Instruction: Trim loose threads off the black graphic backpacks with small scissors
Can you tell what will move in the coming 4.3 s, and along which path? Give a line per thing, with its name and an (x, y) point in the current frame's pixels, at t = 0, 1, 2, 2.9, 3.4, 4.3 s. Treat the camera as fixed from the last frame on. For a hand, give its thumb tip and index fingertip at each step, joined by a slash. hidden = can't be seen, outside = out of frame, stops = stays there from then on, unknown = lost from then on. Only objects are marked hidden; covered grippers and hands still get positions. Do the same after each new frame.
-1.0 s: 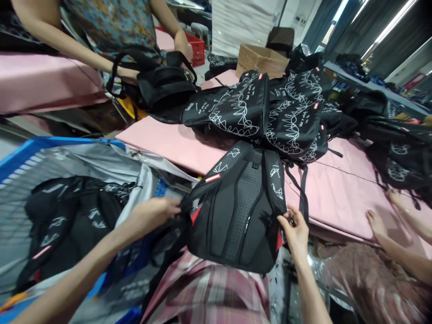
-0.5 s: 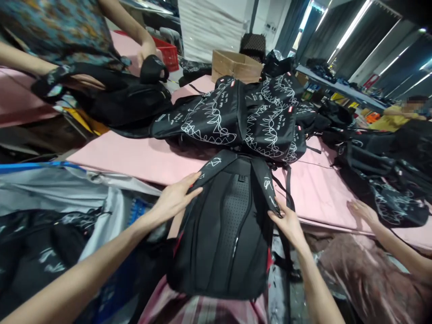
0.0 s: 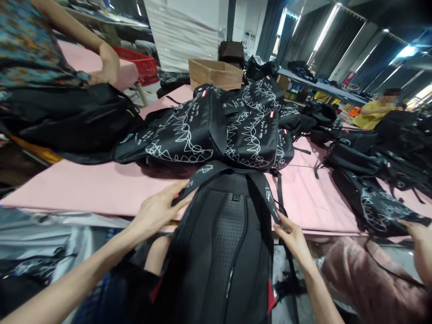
black backpack with white scribble print: (219, 248) (232, 223) (279, 263) (282, 275) (278, 278) (275, 280)
small thread snip scissors: (282, 226) (292, 183) (328, 230) (339, 244) (340, 227) (338, 224)
left hand: (193, 194)/(190, 179) (251, 175)/(249, 168) (304, 187)/(289, 189) (308, 194)/(294, 195) stops
right hand: (273, 222)/(275, 209) (330, 193)/(315, 194) (327, 230)/(326, 216) (331, 237)/(327, 226) (329, 225)/(327, 218) (330, 227)/(325, 220)

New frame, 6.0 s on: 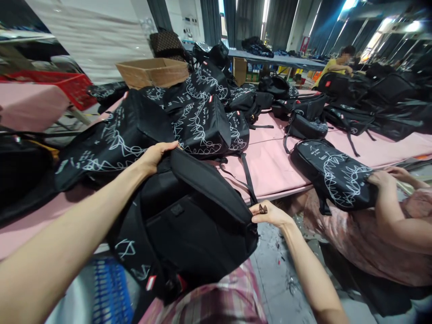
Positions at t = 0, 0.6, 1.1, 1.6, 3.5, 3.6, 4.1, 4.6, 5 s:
black backpack with white scribble print: (188, 225) (194, 228) (198, 223) (192, 233) (190, 227) (191, 229) (198, 215) (187, 225) (179, 224)
small thread snip scissors: (263, 210) (249, 191) (260, 192) (291, 210) (222, 145) (230, 171) (237, 183) (219, 194) (208, 222)
right hand: (253, 223)/(247, 221) (229, 204)/(228, 190) (245, 201)/(247, 197) (267, 217)/(260, 207) (213, 146)/(211, 147) (216, 168)/(211, 165) (241, 183)/(233, 178) (212, 195)/(215, 197) (199, 220)/(203, 222)

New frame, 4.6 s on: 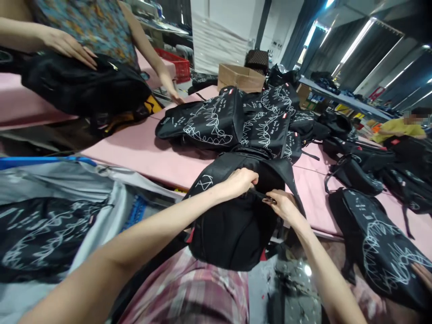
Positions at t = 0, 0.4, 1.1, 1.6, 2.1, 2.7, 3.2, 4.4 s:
black backpack with white scribble print: (236, 212) (231, 207) (239, 205) (242, 202) (241, 209) (245, 209) (242, 209) (240, 192)
small thread snip scissors: (269, 200) (256, 220) (267, 217) (271, 211) (265, 211) (271, 192) hidden hidden
left hand: (251, 185)/(254, 185) (243, 177)/(244, 180) (246, 194)/(250, 198) (245, 186)/(246, 191) (251, 196)/(245, 201) (248, 196)/(250, 200) (248, 195)/(247, 199) (236, 184)/(235, 179)
right hand: (264, 198)/(264, 200) (251, 213)/(251, 216) (269, 213)/(259, 206) (271, 206)/(261, 200) (266, 203)/(262, 207) (271, 192)/(265, 193) unknown

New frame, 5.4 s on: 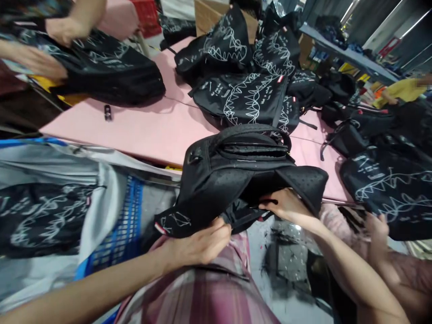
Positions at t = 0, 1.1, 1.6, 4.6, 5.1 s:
black backpack with white scribble print: (240, 180) (237, 183) (234, 183) (205, 189) (209, 185)
small thread snip scissors: (266, 214) hidden hidden (212, 256) (266, 225)
left hand: (221, 237)/(229, 236) (221, 231)/(231, 231) (236, 201)/(236, 200) unknown
right hand: (261, 203)/(256, 204) (252, 206)/(251, 208) (253, 190)/(250, 190) (222, 250)/(217, 238) (262, 224)/(260, 227)

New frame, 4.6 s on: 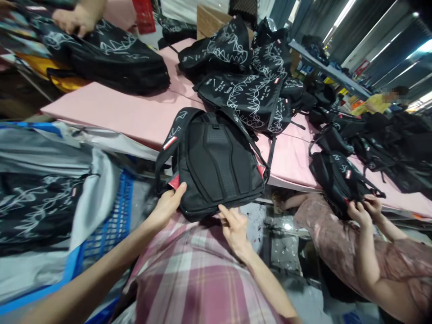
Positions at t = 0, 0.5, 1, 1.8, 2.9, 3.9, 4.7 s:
black backpack with white scribble print: (216, 164) (218, 163) (218, 161) (226, 174) (227, 173) (237, 177) (237, 176)
small thread snip scissors: (223, 219) (267, 197) (264, 204) (177, 234) (225, 218) (274, 234) (272, 230)
right hand: (232, 213)/(226, 205) (264, 195)/(261, 200) (258, 206)/(257, 213) (177, 233)/(177, 232) (225, 222)/(226, 215) (275, 233)/(273, 230) (273, 231)/(270, 227)

